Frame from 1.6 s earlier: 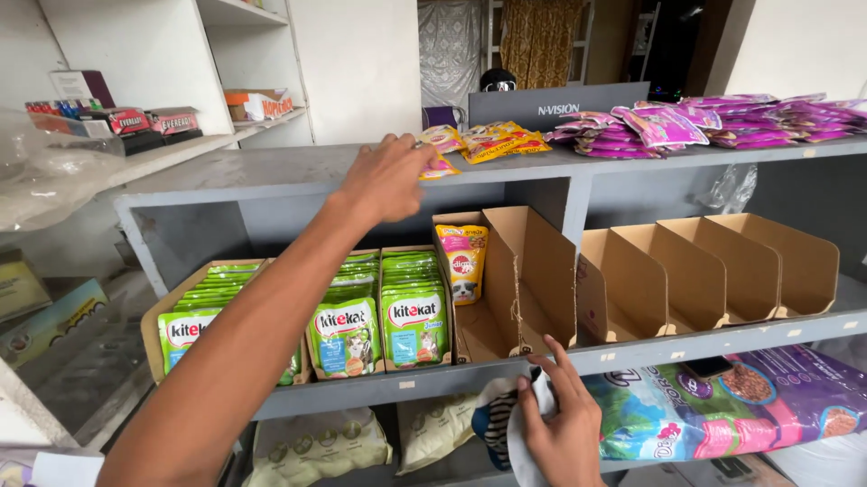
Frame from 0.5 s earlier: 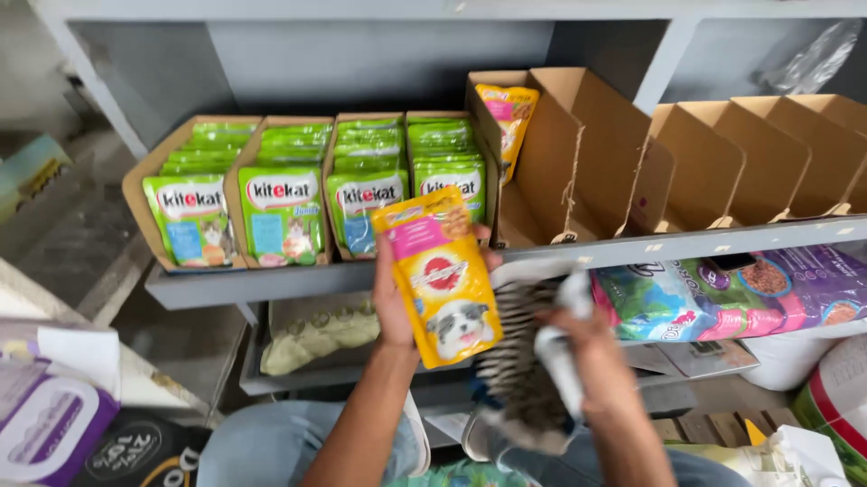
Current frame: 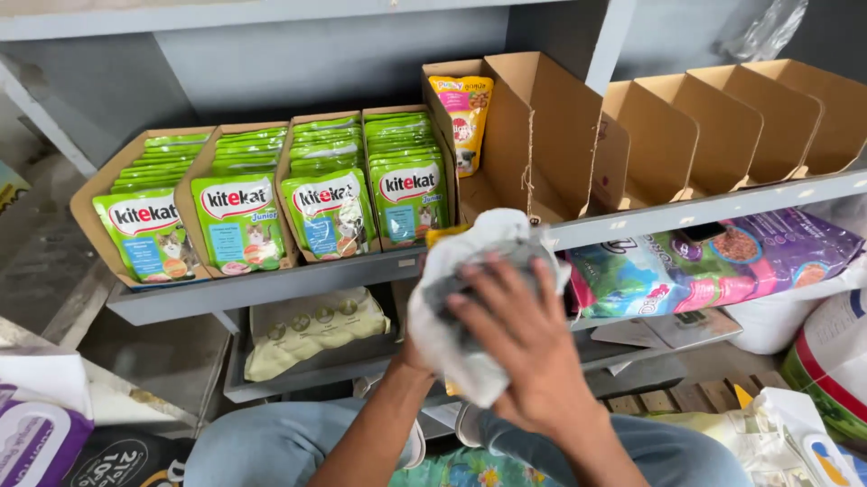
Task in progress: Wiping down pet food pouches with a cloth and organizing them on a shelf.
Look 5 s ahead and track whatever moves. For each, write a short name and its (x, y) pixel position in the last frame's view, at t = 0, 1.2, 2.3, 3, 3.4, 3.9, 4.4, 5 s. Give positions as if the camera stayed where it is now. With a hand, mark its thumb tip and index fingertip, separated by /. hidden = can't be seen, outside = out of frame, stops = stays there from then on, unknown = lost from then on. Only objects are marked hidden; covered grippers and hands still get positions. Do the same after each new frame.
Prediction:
yellow Pedigree puppy food pouch: (447, 271) (474, 360) (474, 298) (464, 308) (450, 300) (445, 292) (428, 286) (412, 295)
white and grey cloth with striped lining: (481, 304) (515, 301) (500, 310) (468, 293) (450, 299) (443, 325) (430, 331) (451, 313)
left hand: (425, 270)/(470, 249) (457, 291)/(505, 281) (433, 254)/(498, 232) (415, 252)/(471, 240) (392, 242)/(475, 210) (386, 246)/(438, 239) (366, 235)/(441, 203) (348, 252)/(416, 188)
right hand: (464, 359)/(461, 301) (493, 350)/(503, 257) (490, 350)/(488, 264) (474, 348)/(442, 267) (456, 352)/(431, 259) (454, 369)/(412, 279) (456, 351)/(407, 286) (452, 347)/(435, 272)

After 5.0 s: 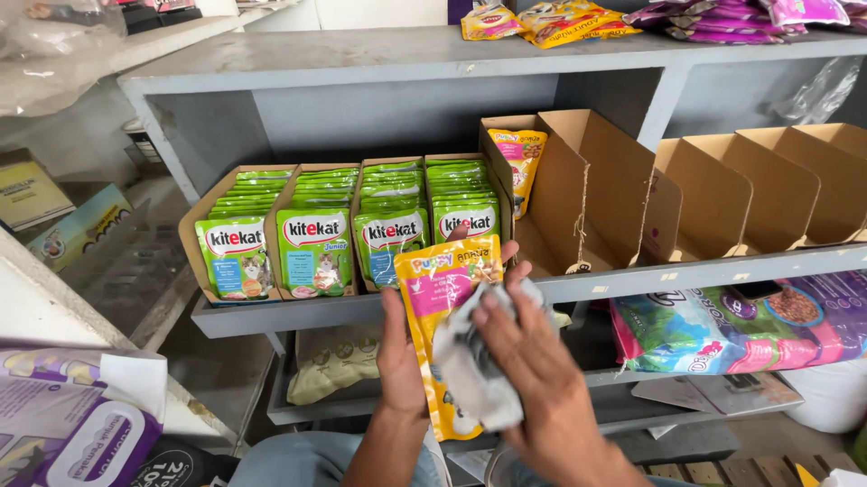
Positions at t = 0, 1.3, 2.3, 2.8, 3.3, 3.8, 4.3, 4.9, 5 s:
yellow Pedigree puppy food pouch: (452, 334) (454, 315) (453, 334) (448, 337) (428, 314) (415, 307) (434, 322) (423, 315) (424, 312)
white and grey cloth with striped lining: (488, 354) (459, 359) (473, 370) (479, 365) (463, 414) (463, 418) (470, 390) (469, 407) (477, 403)
left hand: (398, 288)/(463, 234) (419, 288)/(469, 244) (404, 282)/(468, 234) (405, 282)/(466, 233) (400, 286)/(429, 227) (371, 275)/(410, 224) (384, 282)/(430, 222) (374, 275)/(415, 219) (378, 282)/(410, 225)
right hand: (487, 388)/(475, 314) (448, 416)/(420, 330) (478, 423)/(464, 333) (484, 426)/(457, 327) (450, 439)/(427, 380) (438, 447)/(418, 396) (473, 433)/(448, 340) (458, 432)/(442, 373) (465, 433)/(448, 366)

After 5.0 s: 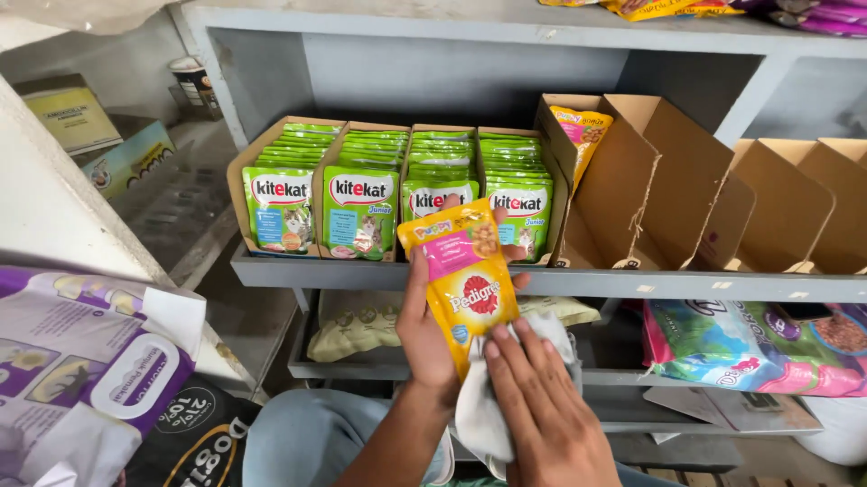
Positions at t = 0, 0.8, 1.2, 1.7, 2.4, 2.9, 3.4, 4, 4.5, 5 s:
yellow Pedigree puppy food pouch: (467, 287) (472, 280) (452, 282) (497, 303) (503, 302) (503, 310) (499, 285) (499, 298) (522, 313) (536, 336)
white and grey cloth with striped lining: (512, 386) (502, 360) (589, 356) (525, 379) (531, 382) (530, 316) (510, 342) (555, 394) (690, 311) (558, 344)
left hand: (423, 250)/(461, 194) (439, 266)/(454, 215) (401, 227)/(442, 182) (451, 253)/(506, 203) (460, 259)/(519, 211) (452, 261)/(535, 222) (474, 266)/(519, 232) (485, 271)/(507, 231) (514, 291)/(547, 228) (550, 304)/(584, 256)
right hand: (495, 413)/(486, 345) (488, 398)/(468, 323) (596, 393)/(597, 304) (507, 406)/(513, 347) (515, 405)/(520, 331) (507, 355)/(525, 284) (487, 386)/(480, 311) (538, 357)/(532, 342) (757, 311)/(723, 289) (580, 351)/(592, 302)

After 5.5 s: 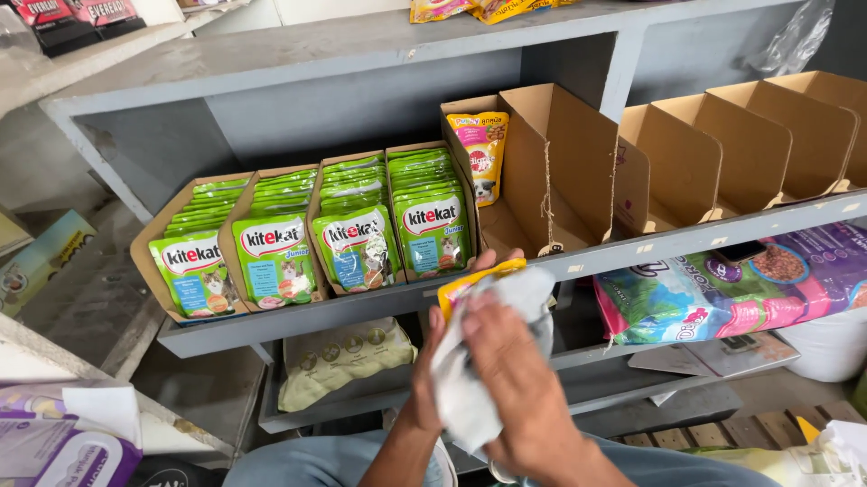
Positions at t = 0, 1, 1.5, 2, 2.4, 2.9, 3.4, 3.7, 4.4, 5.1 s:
yellow Pedigree puppy food pouch: (477, 318) (493, 328) (467, 353) (472, 325) (469, 320) (464, 321) (462, 344) (451, 351) (453, 355) (472, 326)
white and grey cloth with striped lining: (488, 354) (491, 375) (506, 328) (481, 374) (477, 383) (478, 368) (495, 358) (490, 352) (484, 362) (473, 386)
left hand: (441, 312)/(494, 263) (424, 321)/(491, 298) (422, 303)/(486, 278) (416, 300)/(476, 278) (419, 287)/(478, 250) (418, 296)/(481, 258) (421, 312)/(481, 265) (393, 296)/(471, 259) (403, 301)/(481, 269) (421, 306)/(495, 270)
right hand: (466, 395)/(464, 321) (471, 414)/(454, 334) (492, 376)/(490, 293) (481, 415)/(451, 335) (472, 435)/(435, 354) (473, 414)/(440, 338) (489, 408)/(464, 322) (490, 409)/(464, 316) (480, 413)/(457, 325) (466, 432)/(437, 362)

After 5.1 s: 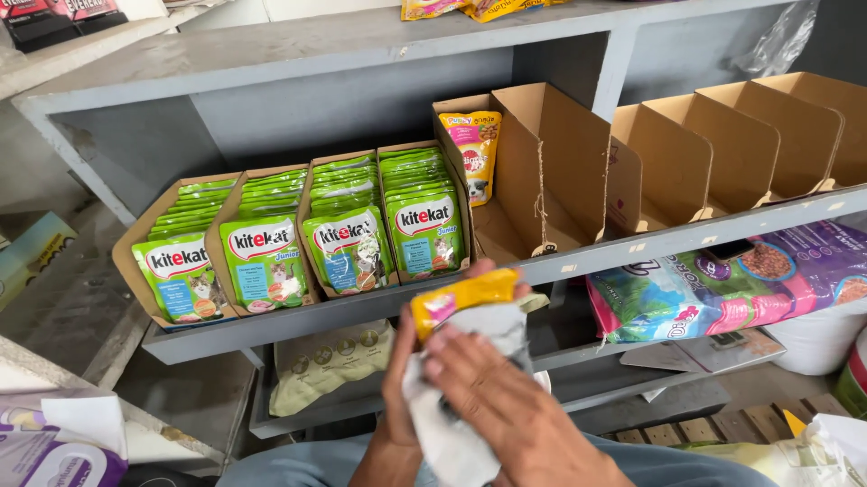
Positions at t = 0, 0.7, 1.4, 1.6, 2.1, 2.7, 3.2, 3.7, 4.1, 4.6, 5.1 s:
yellow Pedigree puppy food pouch: (467, 325) (466, 331) (412, 320) (358, 321) (395, 305) (373, 293) (461, 293) (459, 300) (471, 305) (451, 313) (449, 316)
white and grey cloth with striped lining: (467, 386) (484, 372) (464, 404) (513, 401) (482, 418) (516, 400) (466, 368) (452, 386) (466, 397) (455, 411) (481, 363)
left hand: (415, 304)/(491, 267) (416, 304)/(490, 275) (342, 282)/(404, 235) (261, 288)/(311, 224) (327, 285)/(392, 223) (319, 283)/(389, 225) (409, 288)/(488, 290) (411, 300)/(465, 275) (423, 294)/(500, 264) (399, 293)/(463, 267) (393, 283)/(470, 246)
right hand: (460, 433)/(431, 361) (475, 413)/(450, 331) (471, 453)/(444, 369) (515, 390)/(502, 380) (471, 362)/(457, 360) (545, 356)/(525, 348) (460, 424)/(449, 362) (450, 421)/(432, 361) (460, 439)/(441, 361) (456, 447)/(431, 379) (487, 413)/(461, 328)

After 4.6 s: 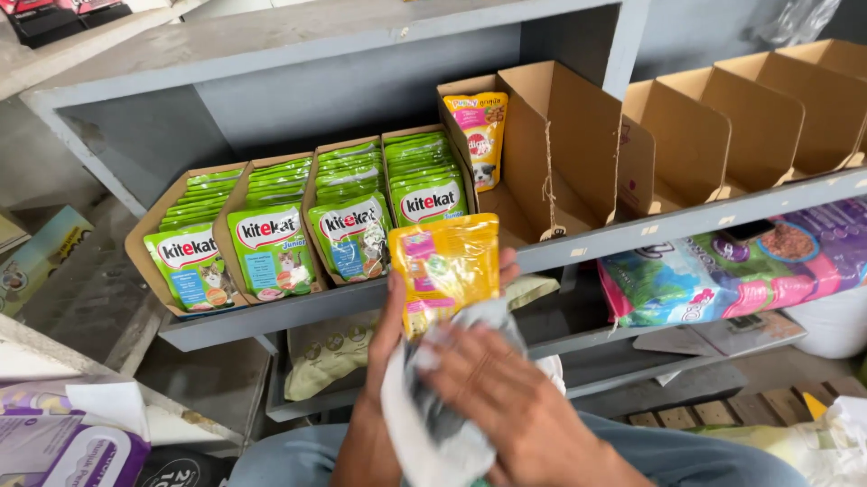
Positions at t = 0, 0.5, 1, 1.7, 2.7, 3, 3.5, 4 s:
yellow Pedigree puppy food pouch: (450, 295) (446, 297) (425, 280) (424, 277) (429, 282) (427, 285) (383, 309) (416, 314)
white and grey cloth with striped lining: (454, 392) (480, 345) (450, 381) (459, 378) (465, 365) (463, 366) (450, 401) (436, 425)
left hand: (397, 275)/(462, 247) (389, 265)/(468, 226) (368, 265)/(433, 225) (366, 272)/(436, 224) (387, 280)/(455, 234) (378, 281)/(440, 230) (345, 285)/(389, 246) (382, 289)/(419, 256)
right hand: (455, 428)/(429, 361) (487, 394)/(460, 309) (448, 414)/(428, 340) (465, 410)/(430, 343) (473, 412)/(447, 325) (475, 409)/(446, 325) (457, 423)/(434, 388) (442, 408)/(451, 393)

